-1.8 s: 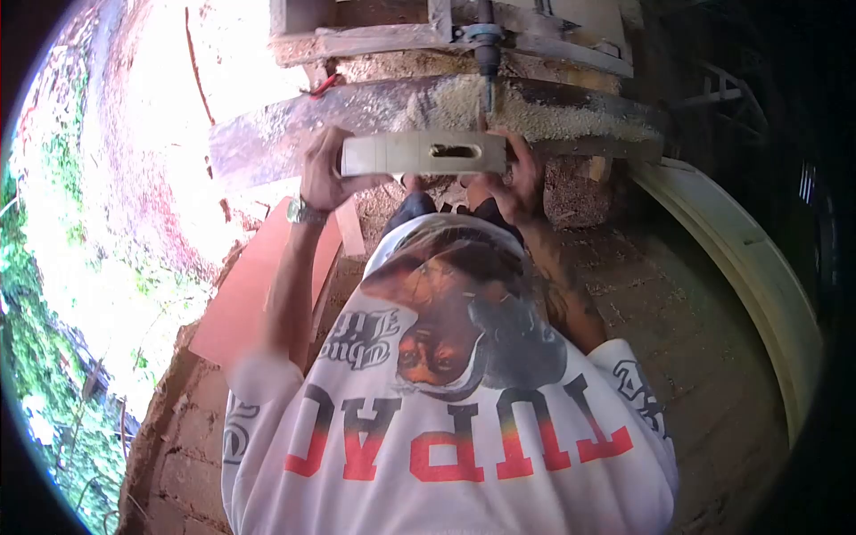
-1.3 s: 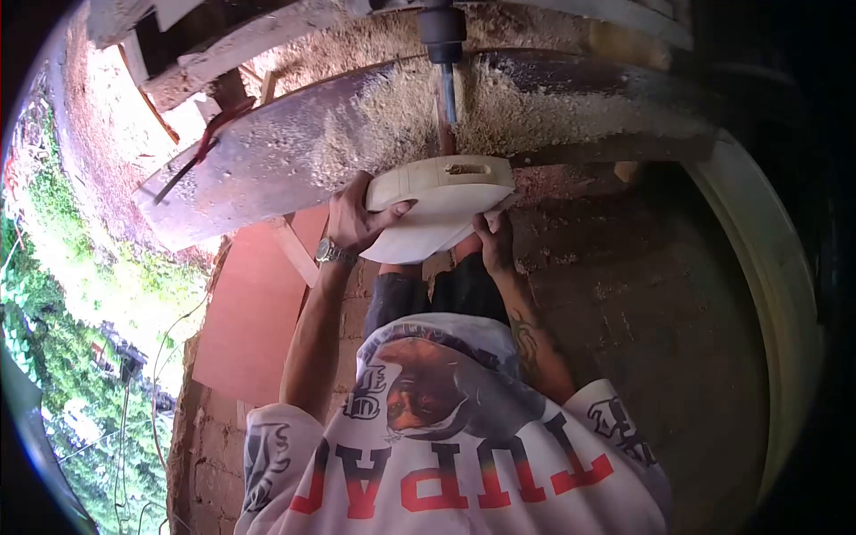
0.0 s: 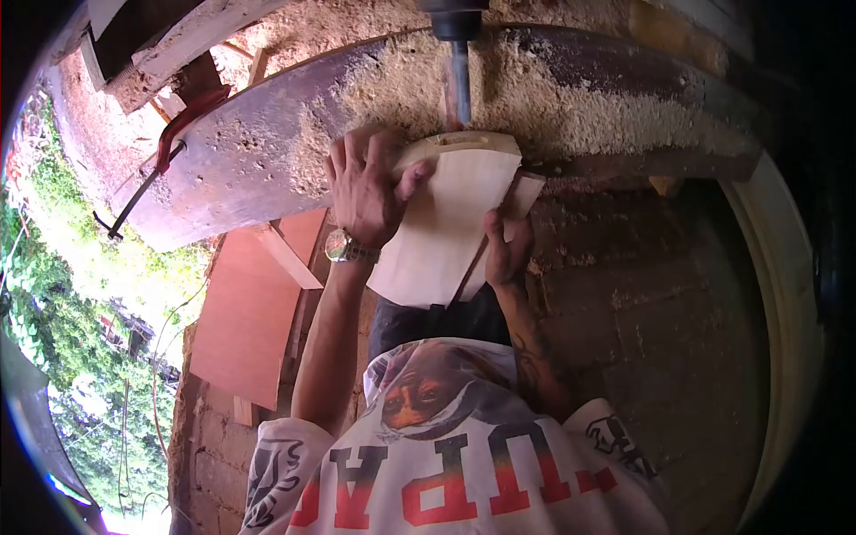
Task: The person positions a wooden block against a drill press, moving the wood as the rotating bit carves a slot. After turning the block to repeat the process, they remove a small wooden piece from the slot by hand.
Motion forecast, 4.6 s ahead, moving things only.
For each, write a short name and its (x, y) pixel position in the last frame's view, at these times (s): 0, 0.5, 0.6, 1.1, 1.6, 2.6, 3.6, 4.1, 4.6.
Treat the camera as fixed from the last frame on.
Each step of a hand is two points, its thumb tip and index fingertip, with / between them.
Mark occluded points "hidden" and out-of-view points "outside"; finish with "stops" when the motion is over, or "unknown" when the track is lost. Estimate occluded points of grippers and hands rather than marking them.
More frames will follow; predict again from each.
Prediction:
semicircular pale wooden block: (441, 221) (440, 204) (439, 202) (432, 176) (435, 166) (434, 171) (437, 178) (449, 178) (435, 179)
left hand: (429, 162)/(394, 137) (424, 138)/(384, 117) (424, 136)/(383, 112) (408, 104)/(341, 48) (409, 87)/(349, 35) (411, 108)/(353, 51) (418, 106)/(331, 53) (438, 102)/(339, 39) (412, 102)/(326, 47)
right hand: (492, 214)/(500, 190) (494, 193)/(503, 167) (493, 192)/(506, 162) (486, 167)/(495, 150) (519, 130)/(523, 147) (524, 101)/(515, 114) (523, 101)/(514, 100) (540, 103)/(533, 100) (524, 95)/(514, 99)

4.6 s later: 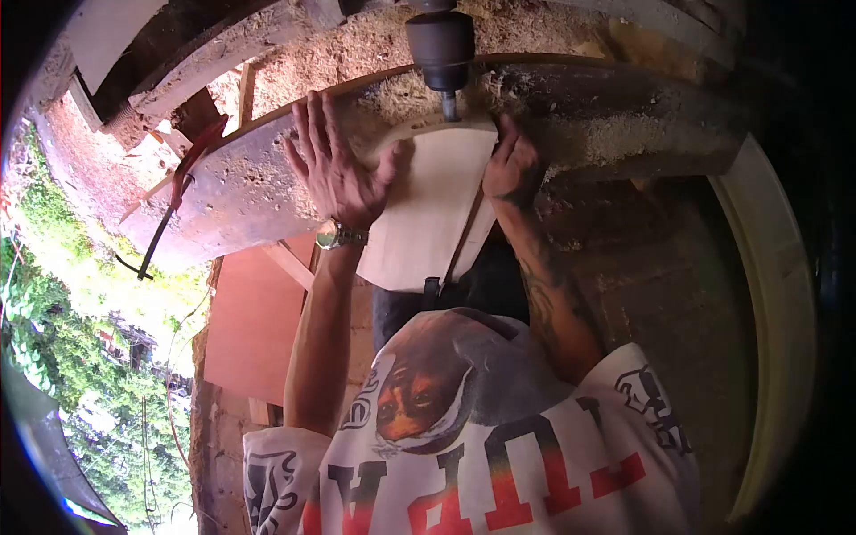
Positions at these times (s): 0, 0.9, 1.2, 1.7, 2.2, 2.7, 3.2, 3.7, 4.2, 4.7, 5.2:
semicircular pale wooden block: (428, 207) (445, 202) (442, 197) (421, 206) (447, 202) (425, 201) (431, 198) (429, 191) (447, 189) (430, 194) (429, 198)
left hand: (406, 144)/(324, 93) (436, 134)/(348, 79) (423, 126)/(350, 80) (388, 137)/(323, 93) (426, 127)/(362, 75) (385, 131)/(321, 91) (396, 128)/(327, 84) (393, 128)/(329, 86) (420, 119)/(353, 82) (399, 126)/(335, 80) (394, 125)/(335, 84)
right hand: (505, 123)/(495, 124) (530, 128)/(528, 119) (525, 108)/(521, 106) (504, 116)/(492, 116) (535, 124)/(522, 119) (508, 108)/(498, 106) (523, 110)/(513, 118) (511, 116)/(502, 110) (540, 121)/(531, 117) (527, 121)/(519, 114) (520, 122)/(512, 117)

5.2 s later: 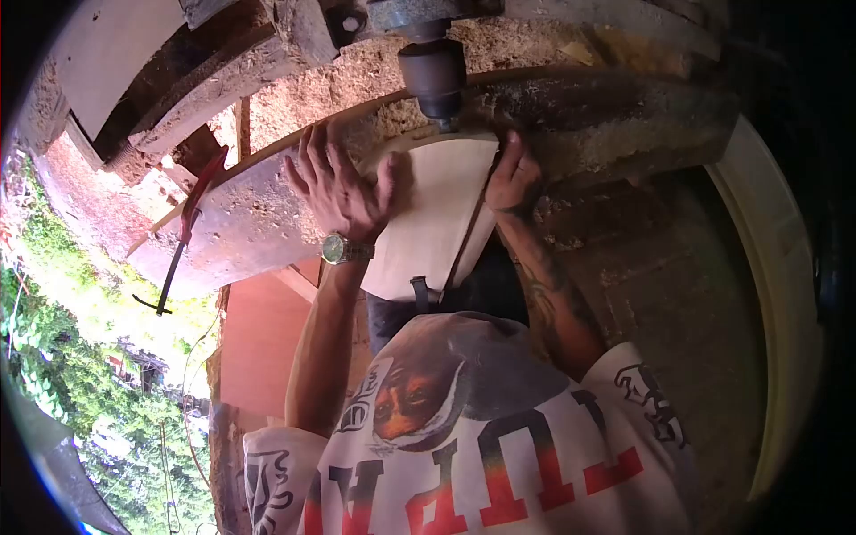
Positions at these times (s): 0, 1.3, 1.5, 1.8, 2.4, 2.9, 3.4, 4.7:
semicircular pale wooden block: (429, 218) (428, 223) (432, 221) (449, 219) (430, 223) (434, 221) (424, 228) (460, 325)
left hand: (391, 153)/(331, 116) (381, 164)/(316, 130) (383, 162)/(323, 129) (422, 157)/(352, 113) (384, 163)/(315, 131) (398, 155)/(324, 118) (380, 162)/(308, 129) (452, 361)/(401, 310)
right hand: (510, 137)/(503, 131) (501, 128)/(493, 128) (502, 133)/(494, 130) (527, 141)/(518, 135) (503, 131)/(492, 123) (513, 135)/(503, 132) (500, 134)/(491, 128) (530, 302)/(511, 296)

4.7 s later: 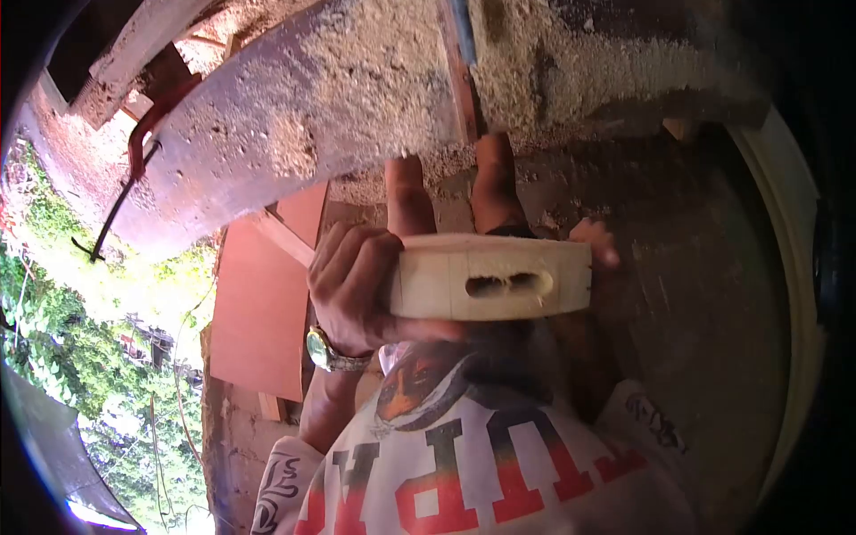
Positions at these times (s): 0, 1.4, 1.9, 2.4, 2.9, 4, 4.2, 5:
semicircular pale wooden block: (481, 278) (497, 215) (469, 182) (461, 173) (473, 155) (483, 146) stops
left hand: (469, 332)/(393, 249) (532, 201)/(453, 176) (401, 179)/(368, 169) (400, 129)/(387, 107) (387, 57)/(340, 15) (401, 65)/(333, 17) (401, 65)/(332, 14) (392, 64)/(337, 8)
right hand: (577, 252)/(549, 245) (598, 175)/(571, 140) (595, 128)/(581, 123) (594, 140)/(572, 140) (600, 124)/(573, 133) (620, 109)/(600, 117) (622, 107)/(603, 118) (625, 100)/(597, 101)

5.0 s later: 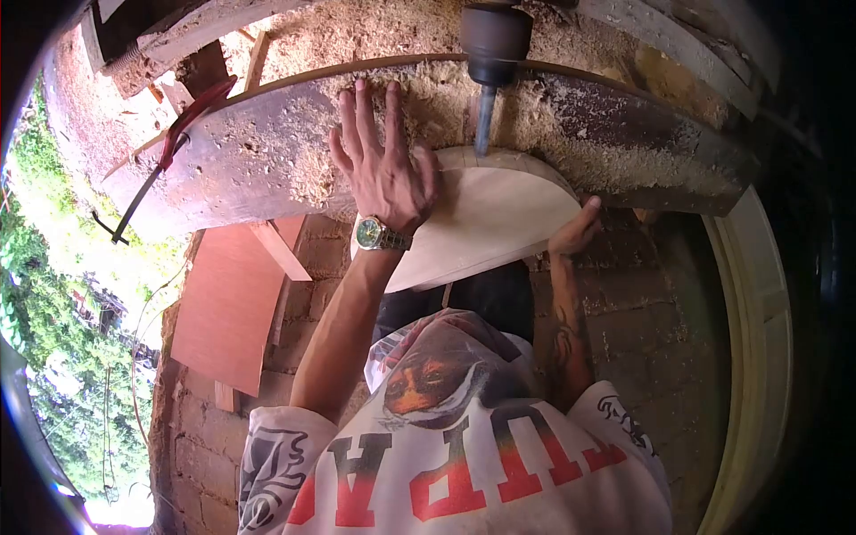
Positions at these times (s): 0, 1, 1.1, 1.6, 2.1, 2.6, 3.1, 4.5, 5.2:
left hand: (422, 143)/(392, 82) (417, 144)/(393, 90) (416, 144)/(392, 90) (415, 142)/(396, 86) (417, 142)/(398, 90) (416, 144)/(396, 86) (417, 133)/(394, 71) (410, 111)/(384, 64) (411, 142)/(384, 79)
right hand: (597, 196)/(575, 187) (580, 199)/(574, 184) (583, 198)/(578, 182) (579, 196)/(575, 179) (575, 200)/(577, 184) (581, 196)/(579, 182) (586, 192)/(586, 175) (583, 176)/(582, 164) (583, 196)/(573, 189)

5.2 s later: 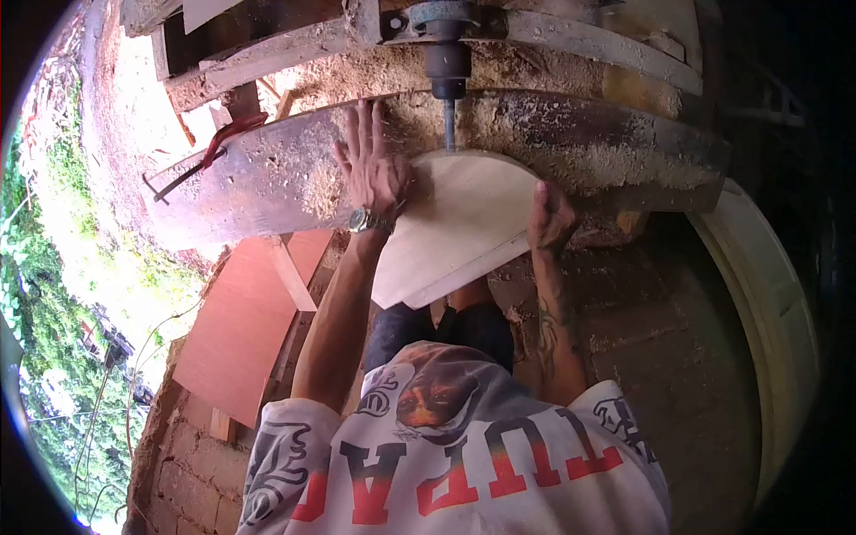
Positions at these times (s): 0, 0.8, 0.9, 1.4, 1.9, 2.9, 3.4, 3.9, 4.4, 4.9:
semicircular pale wooden block: (451, 223) (453, 233) (454, 232) (456, 218) (459, 196) (454, 202) (453, 222) (457, 183) (452, 212) (442, 232)
left hand: (398, 156)/(375, 104) (402, 173)/(378, 121) (399, 170)/(376, 119) (395, 152)/(377, 107) (392, 126)/(379, 90) (393, 117)/(380, 86) (397, 143)/(377, 97) (391, 100)/(385, 95) (400, 140)/(380, 90) (390, 159)/(369, 117)
right hand: (543, 184)/(538, 186) (538, 203)/(536, 197) (537, 200)/(535, 194) (542, 181)/(537, 180) (545, 159)/(538, 158) (547, 158)/(541, 160) (542, 181)/(537, 184) (547, 145)/(540, 143) (545, 174)/(543, 173) (525, 201)/(519, 198)

